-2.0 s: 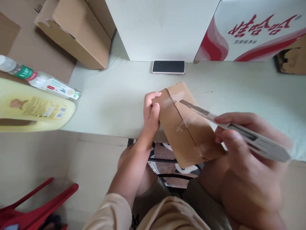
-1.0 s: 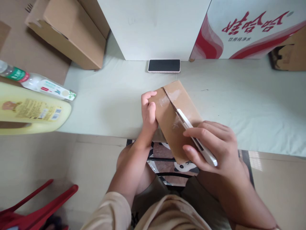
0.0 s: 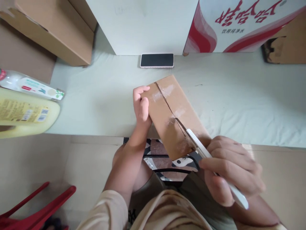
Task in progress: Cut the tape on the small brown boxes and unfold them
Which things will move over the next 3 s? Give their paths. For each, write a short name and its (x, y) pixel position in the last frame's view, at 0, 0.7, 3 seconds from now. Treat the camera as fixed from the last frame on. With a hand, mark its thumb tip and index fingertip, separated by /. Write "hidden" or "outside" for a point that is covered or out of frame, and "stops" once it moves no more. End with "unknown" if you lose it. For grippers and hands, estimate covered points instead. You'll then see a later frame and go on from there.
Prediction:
small brown cardboard box: (174, 117) (174, 114) (164, 101)
white utility knife: (209, 160) (206, 144) (209, 105)
left hand: (145, 96)/(148, 90) (146, 95)/(147, 89) (136, 82)/(138, 82)
right hand: (209, 169)/(198, 168) (204, 153)/(196, 155) (191, 132)/(191, 102)

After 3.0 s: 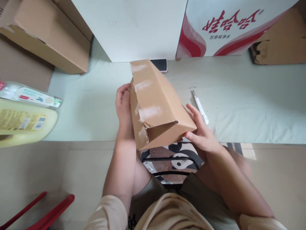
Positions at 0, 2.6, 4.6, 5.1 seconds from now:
small brown cardboard box: (158, 105) (178, 110) (190, 92) (192, 106)
right hand: (184, 134)/(184, 105) (227, 118)/(222, 116) unknown

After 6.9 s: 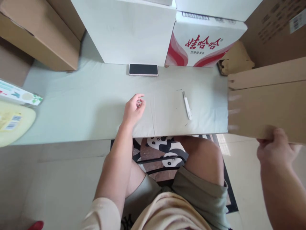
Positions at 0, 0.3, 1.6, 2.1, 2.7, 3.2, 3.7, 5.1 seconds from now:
small brown cardboard box: (269, 102) (272, 52) hidden hidden (230, 60) stops
small brown cardboard box: (38, 37) (38, 37) (38, 37) (59, 49) (170, 108) (154, 104) (154, 105) (154, 109)
left hand: (144, 102)/(144, 97) (146, 101)/(147, 98) (102, 111)/(97, 113) (82, 107)/(77, 104) (113, 99)/(122, 90) (103, 89)/(117, 92) (117, 85)/(117, 95) (133, 92)/(135, 87)
right hand: (270, 126)/(266, 126) (268, 59)/(239, 85) (48, 73)/(51, 72) (55, 59)/(61, 64) (181, 118)/(178, 111) (178, 111)/(174, 100) (177, 114)/(185, 108) (182, 114)/(177, 110)

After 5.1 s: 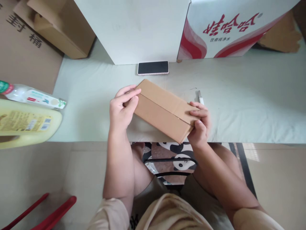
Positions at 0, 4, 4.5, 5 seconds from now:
small brown cardboard box: (164, 111) (167, 109) (166, 109) (161, 98)
left hand: (138, 96)/(140, 91) (137, 95)/(142, 91) (136, 95)/(142, 91) (120, 93)/(125, 88)

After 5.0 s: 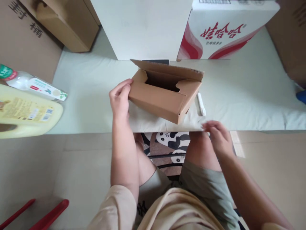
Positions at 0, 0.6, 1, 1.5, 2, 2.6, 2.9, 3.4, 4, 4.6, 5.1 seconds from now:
white utility knife: (201, 103) (201, 103) (201, 103) (201, 103) (201, 103) (201, 103) (201, 103) (205, 94) (198, 95) (227, 87) (217, 104)
small brown cardboard box: (165, 91) (163, 103) (165, 105) (157, 91) (166, 92) (175, 90) (173, 90) (170, 97) (174, 101) (181, 102) (185, 103)
left hand: (129, 84)/(132, 80) (135, 88)/(141, 82) (134, 94)/(141, 89) (121, 89)/(126, 83) (138, 91)/(146, 102) (152, 95)/(149, 90) (150, 87)/(150, 69) (157, 81)/(156, 75) (161, 85)/(156, 75) (159, 94)/(158, 81) (168, 94)/(163, 82)
right hand: (208, 127)/(205, 123) (188, 115)/(182, 108) (197, 121)/(200, 104) (189, 118)/(182, 104) (177, 128)/(178, 99) (184, 107)/(178, 110) (185, 110)/(178, 113) (202, 98)/(196, 99) (194, 101)/(198, 87) (215, 89)/(212, 87) (198, 106)/(204, 96)

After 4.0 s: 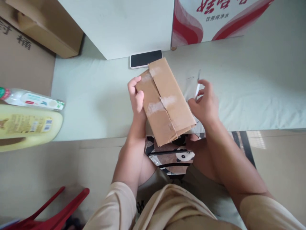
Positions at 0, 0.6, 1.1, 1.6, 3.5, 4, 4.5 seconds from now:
white utility knife: (197, 91) (231, 80) (197, 115) (170, 108) (232, 160) (242, 162) (241, 162)
small brown cardboard box: (165, 102) (169, 106) (174, 106) (172, 105) (178, 103) (183, 107) (184, 108)
left hand: (146, 86)/(141, 73) (142, 99)/(141, 82) (153, 98)/(148, 83) (152, 99)/(148, 82) (151, 100)/(148, 81) (155, 99)/(154, 84) (157, 99)/(156, 85)
right hand: (191, 98)/(196, 81) (216, 84)/(213, 80) (181, 116)/(187, 104) (163, 117)/(162, 100) (219, 141)/(214, 149) (225, 143)/(221, 153) (241, 149)/(240, 164)

